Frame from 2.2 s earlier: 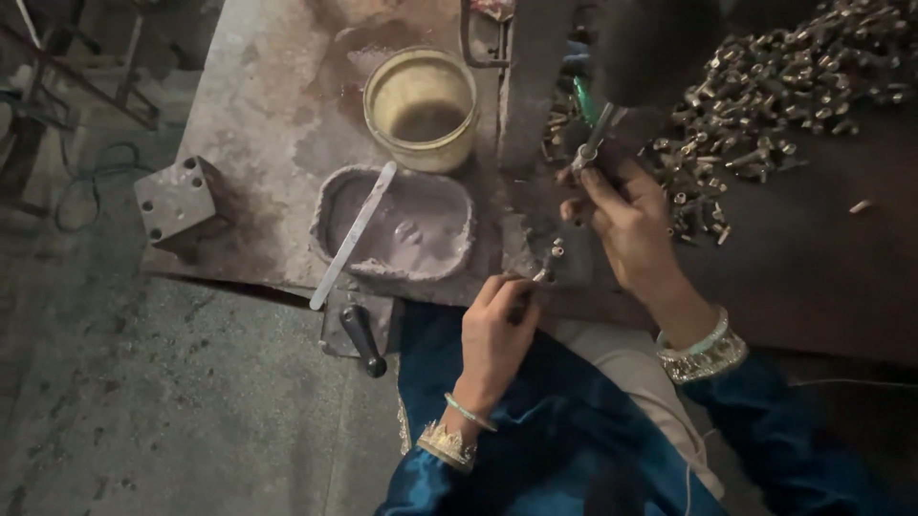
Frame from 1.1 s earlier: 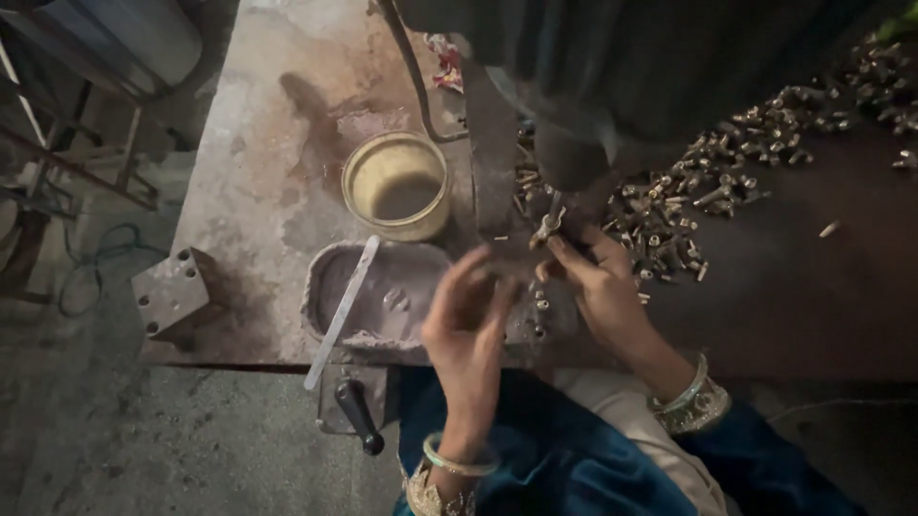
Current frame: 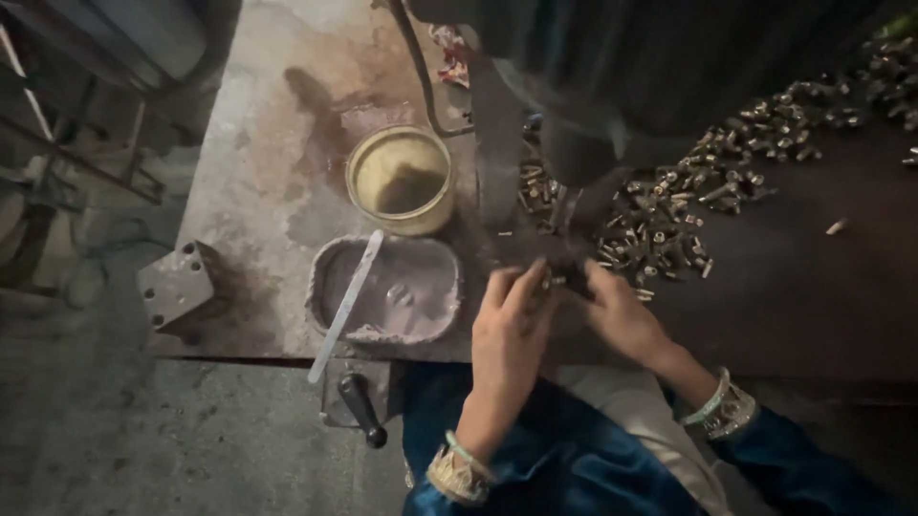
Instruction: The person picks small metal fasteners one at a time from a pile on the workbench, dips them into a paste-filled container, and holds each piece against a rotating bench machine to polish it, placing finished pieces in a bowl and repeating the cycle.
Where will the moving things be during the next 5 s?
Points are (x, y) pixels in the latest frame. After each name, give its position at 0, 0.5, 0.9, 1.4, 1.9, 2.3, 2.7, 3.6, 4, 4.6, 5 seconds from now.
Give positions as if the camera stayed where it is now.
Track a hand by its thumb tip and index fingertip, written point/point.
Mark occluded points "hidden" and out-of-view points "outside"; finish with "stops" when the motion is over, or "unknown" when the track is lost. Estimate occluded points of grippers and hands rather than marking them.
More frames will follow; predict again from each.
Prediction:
dark hand-held holder tool: (574, 278) (585, 243) (573, 228) (572, 209) (572, 198) (567, 203) (589, 221) (575, 229) (576, 235) stops
winged metal fitting 1: (478, 231) (406, 176) stops
winged metal fitting 2: (546, 282) (561, 220) (546, 218) (544, 211) (549, 217) (547, 221) (566, 207) (555, 224) stops
small brass pin 1: hidden hidden hidden hidden hidden hidden hidden (467, 289) (527, 312) hidden hidden
left hand: (542, 296)/(538, 263) (551, 245)/(521, 211) (617, 308)/(613, 281) (645, 300)/(644, 275) (584, 325)/(606, 289) (572, 320)/(572, 291) (557, 343)/(568, 318) (456, 304)/(456, 291) (525, 337)/(517, 322) (515, 309)/(521, 283) (505, 319)/(493, 292)
right hand: (563, 297)/(555, 269) (565, 244)/(553, 227) (554, 235)/(542, 230) (561, 226)/(548, 209) (564, 232)/(540, 225) (562, 230)/(537, 218) (560, 230)/(548, 220) (562, 252)/(546, 231) (559, 232)/(547, 223) (562, 236)/(549, 228) (563, 240)/(549, 230)

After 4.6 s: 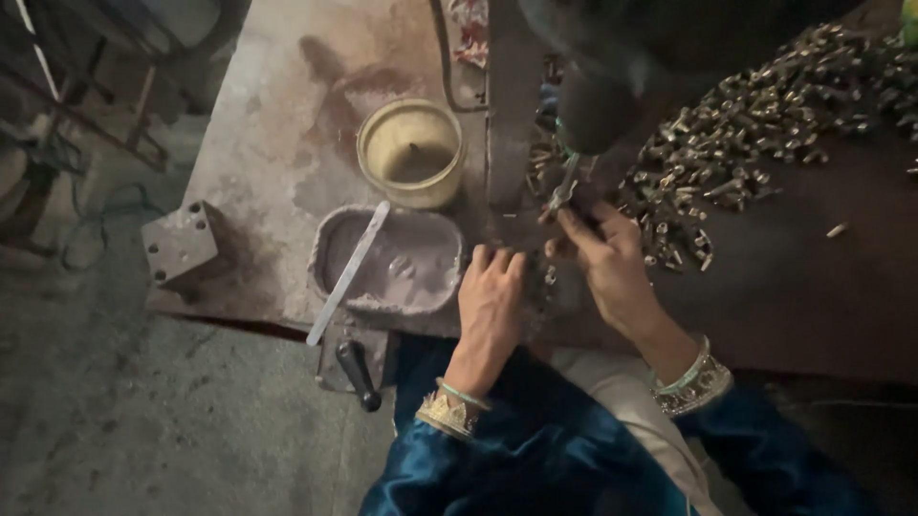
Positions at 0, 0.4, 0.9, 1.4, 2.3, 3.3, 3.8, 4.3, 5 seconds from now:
dark hand-held holder tool: (581, 214) (580, 217) (577, 228) (583, 299) (587, 213) (665, 272) (630, 215) (609, 221) (585, 195)
winged metal fitting 2: (559, 199) (558, 206) (560, 205) (538, 291) (410, 175) stops
winged metal fitting 3: (549, 280) (549, 280) (549, 280) (555, 253) (565, 204) (639, 261) (606, 208) (592, 218) (566, 211)
left hand: (515, 287)/(522, 261) (504, 294)/(494, 268) (542, 238)/(551, 204) (506, 276)/(508, 254) (459, 208)/(441, 177) (315, 129)/(321, 121) (450, 169)/(459, 135) (656, 292)/(661, 270) (598, 328)/(615, 298)
right hand: (567, 214)/(554, 206) (567, 218)/(553, 207) (569, 241)/(557, 222) (586, 329)/(575, 302) (577, 224)/(565, 212) (651, 277)/(644, 257) (617, 251)/(610, 215) (590, 234)/(580, 221) (573, 223)/(550, 211)

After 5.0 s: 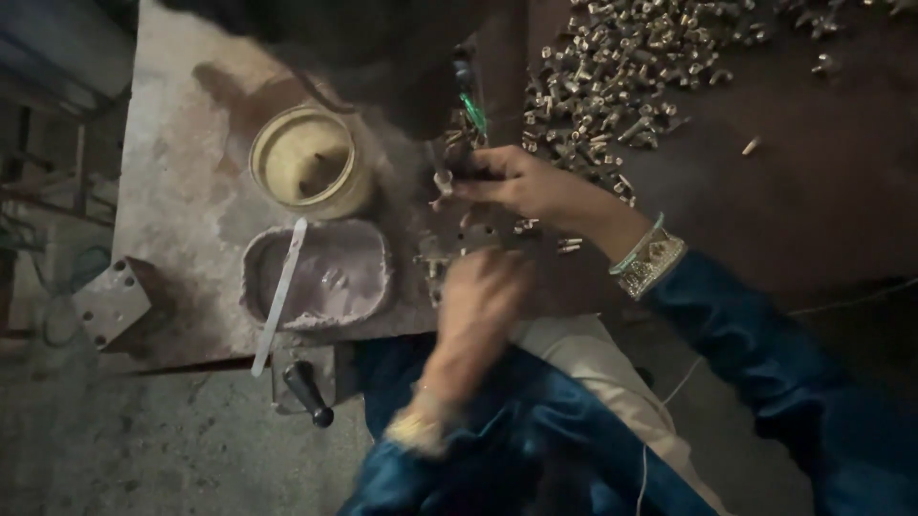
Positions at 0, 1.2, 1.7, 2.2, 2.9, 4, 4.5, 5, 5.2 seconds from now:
dark hand-held holder tool: (465, 166) (475, 178) (469, 184) (469, 182) (471, 182) (506, 277) (488, 235) (482, 197) (479, 199)
winged metal fitting 3: (443, 186) (456, 172) (450, 175) (448, 175) (446, 174) (469, 273) hidden hidden hidden
winged metal fitting 4: hidden (465, 254) (465, 254) (465, 254) (465, 254) (465, 254) (458, 247) (451, 188) (453, 188)
small brass pin 2: hidden (368, 248) (450, 288) hidden hidden hidden hidden hidden hidden
left hand: (518, 295)/(527, 262) (357, 259)/(354, 245) (454, 311)/(445, 297) (451, 286)/(439, 264) (418, 296)/(419, 285) (450, 278)/(448, 257) (447, 267)/(432, 244) (436, 209)/(422, 184) (439, 207)/(429, 184)
right hand: (457, 196)/(437, 189) (462, 188)/(453, 180) (459, 191)/(448, 185) (457, 188)/(446, 180) (455, 192)/(442, 188) (502, 283)/(490, 262) (485, 256)/(481, 226) (469, 210)/(458, 198) (462, 207)/(451, 202)

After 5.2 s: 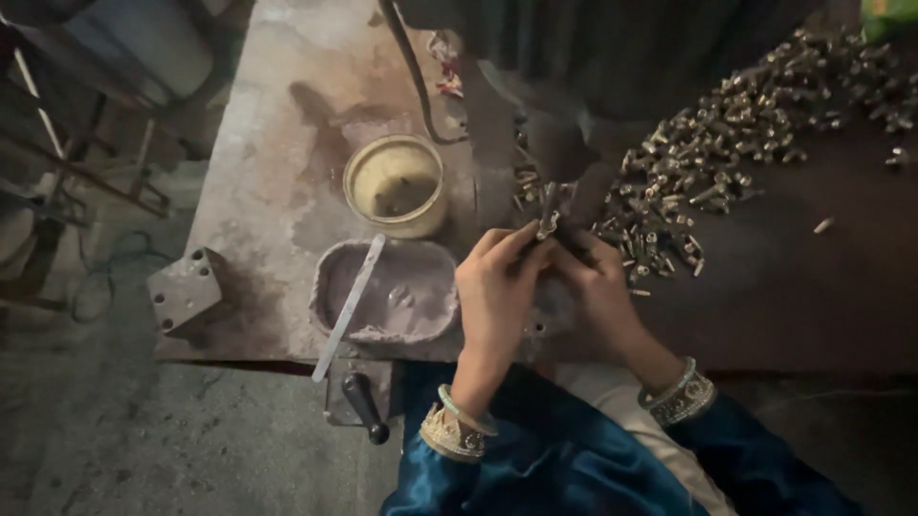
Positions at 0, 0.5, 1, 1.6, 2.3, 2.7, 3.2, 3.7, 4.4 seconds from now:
dark hand-held holder tool: (568, 238) (558, 223) (544, 229) (557, 198) (558, 212) (575, 216) (567, 225) stops
winged metal fitting 4: (548, 225) (533, 216) (519, 223) (532, 213) (534, 219) (554, 206) (548, 219) (544, 219) (539, 218)
winged metal fitting 5: hidden hidden hidden (611, 288) (539, 302) stops
left hand: (543, 242)/(535, 219) (538, 287)/(536, 261) (615, 277)/(615, 267) (586, 320)/(592, 291) (635, 317)/(644, 297) (436, 299)/(442, 288) (436, 282)/(434, 271) (511, 349)/(505, 334) (523, 283)/(504, 266)
right hand: (551, 244)/(538, 237) (538, 238)/(527, 230) (527, 239)/(521, 225) (549, 230)/(525, 220) (545, 241)/(526, 230) (559, 229)/(546, 222) (552, 237)/(541, 228) stops

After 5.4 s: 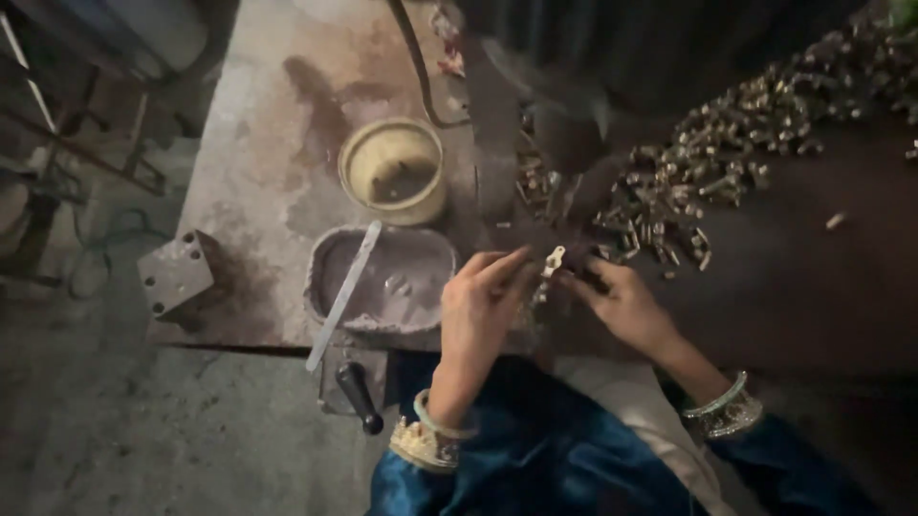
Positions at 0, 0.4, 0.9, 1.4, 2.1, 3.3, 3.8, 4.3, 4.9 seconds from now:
dark hand-held holder tool: (579, 262) (547, 282) (578, 224) (571, 188) (565, 180) (584, 210) (584, 214) (573, 220) (573, 215)
winged metal fitting 4: (554, 261) (482, 228) (381, 182) stops
winged metal fitting 5: (542, 292) (548, 260) (556, 210) (549, 202) (548, 196) (565, 198) (564, 205) (552, 211) (550, 202)
small brass pin 4: hidden hidden hidden hidden hidden hidden (454, 269) (527, 318) hidden
left hand: (528, 284)/(530, 262) (469, 254)/(451, 228) (534, 239)/(525, 206) (613, 281)/(622, 248) (559, 320)/(578, 281) (437, 273)/(437, 268) (441, 281)/(443, 268) (534, 339)/(525, 326) (528, 278)/(531, 249)
right hand: (565, 286)/(555, 269) (568, 309)/(553, 288) (563, 231)/(554, 213) (564, 222)/(541, 213) (564, 212)/(540, 206) (568, 220)/(553, 208) (571, 221)/(559, 218) (562, 222)/(548, 214) (560, 219)/(548, 210)

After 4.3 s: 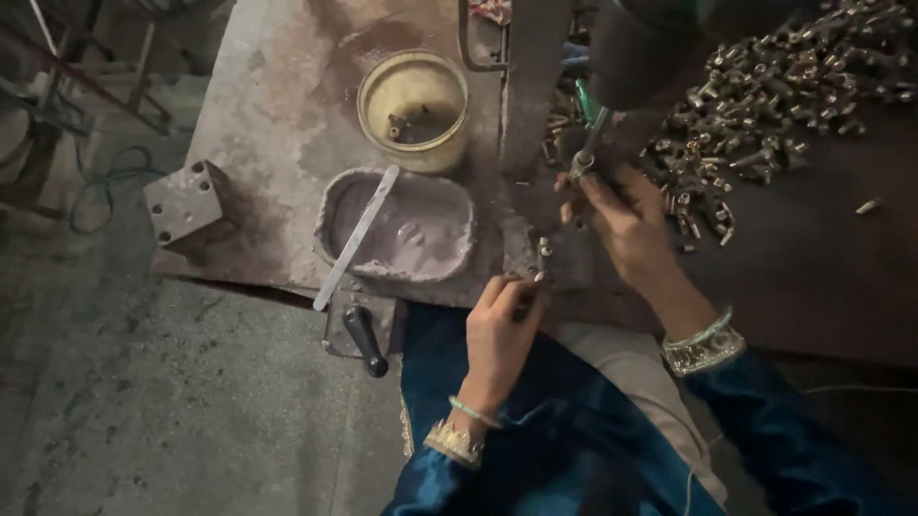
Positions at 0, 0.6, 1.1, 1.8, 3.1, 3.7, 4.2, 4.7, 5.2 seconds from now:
dark hand-held holder tool: (601, 176) (601, 171) (600, 185) (571, 247) (593, 152) (600, 139) (603, 138) (610, 166) (614, 167)
winged metal fitting 5: (581, 165) (579, 156) (574, 173) (523, 208) hidden hidden hidden hidden hidden
winged metal fitting 6: (544, 251) (544, 251) (544, 251) hidden (579, 161) (587, 150) (589, 150) (596, 148) (593, 156)
winged metal fitting 7: hidden hidden hidden hidden hidden (614, 239) (565, 243) stops
left hand: (544, 298)/(537, 285) (543, 237)/(551, 207) (539, 213)/(515, 161) (498, 224)/(497, 201) (624, 205)/(616, 188) (598, 270)/(615, 236) (620, 259)/(622, 247) (470, 235)/(472, 223) (447, 239)/(449, 233)
right hand: (590, 177)/(575, 169) (587, 175)/(575, 165) (589, 190)/(578, 174) (598, 283)/(588, 266) (587, 183)/(562, 175) (592, 175)/(563, 165) (593, 172)/(565, 164) (592, 183)/(583, 173) (599, 181)/(587, 172)

